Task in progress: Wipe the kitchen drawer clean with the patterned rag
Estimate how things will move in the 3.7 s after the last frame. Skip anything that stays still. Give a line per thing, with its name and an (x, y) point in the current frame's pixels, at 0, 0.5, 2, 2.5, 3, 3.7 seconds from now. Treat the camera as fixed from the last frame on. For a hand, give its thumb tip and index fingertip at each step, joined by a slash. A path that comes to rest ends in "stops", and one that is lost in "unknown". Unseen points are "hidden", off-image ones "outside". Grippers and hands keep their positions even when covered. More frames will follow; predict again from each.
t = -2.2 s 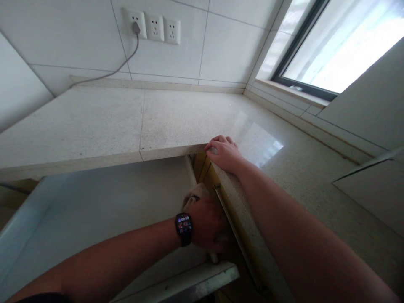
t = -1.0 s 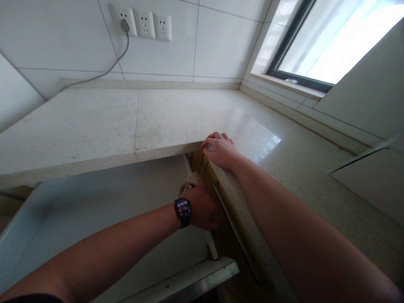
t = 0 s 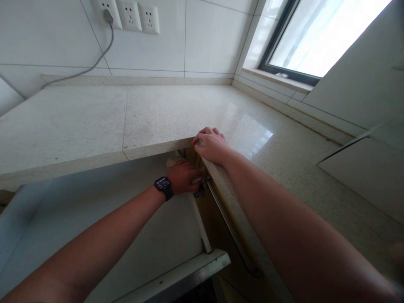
patterned rag: (177, 166) (187, 186) (201, 240) (117, 287) (131, 293) (179, 261)
left hand: (199, 184)/(202, 178) (214, 217)/(208, 214) (204, 266)/(204, 221) outside/(139, 277) outside/(162, 284) (180, 293)/(197, 250)

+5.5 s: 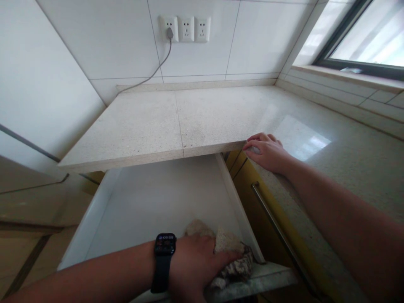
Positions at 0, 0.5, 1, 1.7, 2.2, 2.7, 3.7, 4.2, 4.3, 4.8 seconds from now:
patterned rag: hidden hidden (241, 254) (252, 269) (247, 248) (230, 251) (253, 243) (291, 287) (281, 291) outside

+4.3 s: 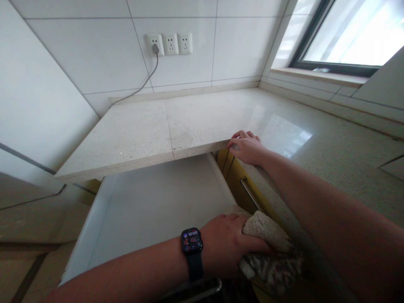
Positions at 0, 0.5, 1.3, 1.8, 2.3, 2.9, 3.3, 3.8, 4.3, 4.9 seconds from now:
patterned rag: (257, 264) (208, 277) outside (225, 271) outside (225, 256) (203, 260) (151, 274) (221, 246) outside
right hand: (231, 150)/(228, 148) (231, 149)/(228, 148) outside/(130, 266) outside/(210, 251) outside/(115, 287) (228, 272)/(224, 239) (181, 269)/(191, 251) (124, 290)/(138, 275) (207, 248)/(216, 245) outside/(87, 288)

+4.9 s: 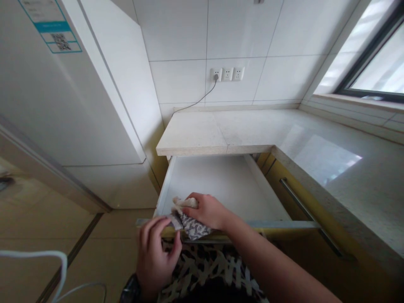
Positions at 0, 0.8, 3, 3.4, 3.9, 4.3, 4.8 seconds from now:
patterned rag: (191, 221) (147, 224) (170, 220) (194, 221) (218, 218) stops
left hand: (174, 234)/(175, 224) (208, 255)/(217, 236) unknown
right hand: (184, 210)/(188, 206) (132, 231)/(148, 211) (150, 228)/(160, 219) (178, 227)/(188, 221) (206, 219)/(211, 219) (205, 217)/(211, 216) (205, 215)/(210, 214)

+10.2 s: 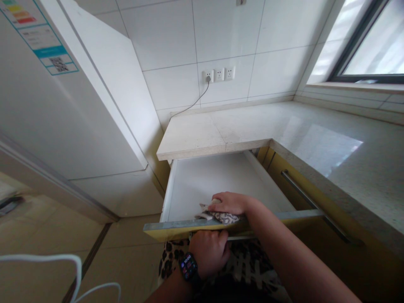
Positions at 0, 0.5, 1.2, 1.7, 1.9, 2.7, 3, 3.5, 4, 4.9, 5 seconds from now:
patterned rag: (220, 215) (220, 215) (220, 215) (220, 215) (220, 216) (220, 215) (220, 215) (202, 219) (177, 221) (270, 205) (279, 203)
right hand: (208, 210)/(214, 209) (208, 209)/(213, 208) (207, 210)/(214, 209) (207, 209)/(214, 209) (208, 209)/(214, 209) (208, 209)/(213, 208) (208, 209)/(214, 209) (190, 213)/(198, 210) (164, 219)/(176, 214) unknown

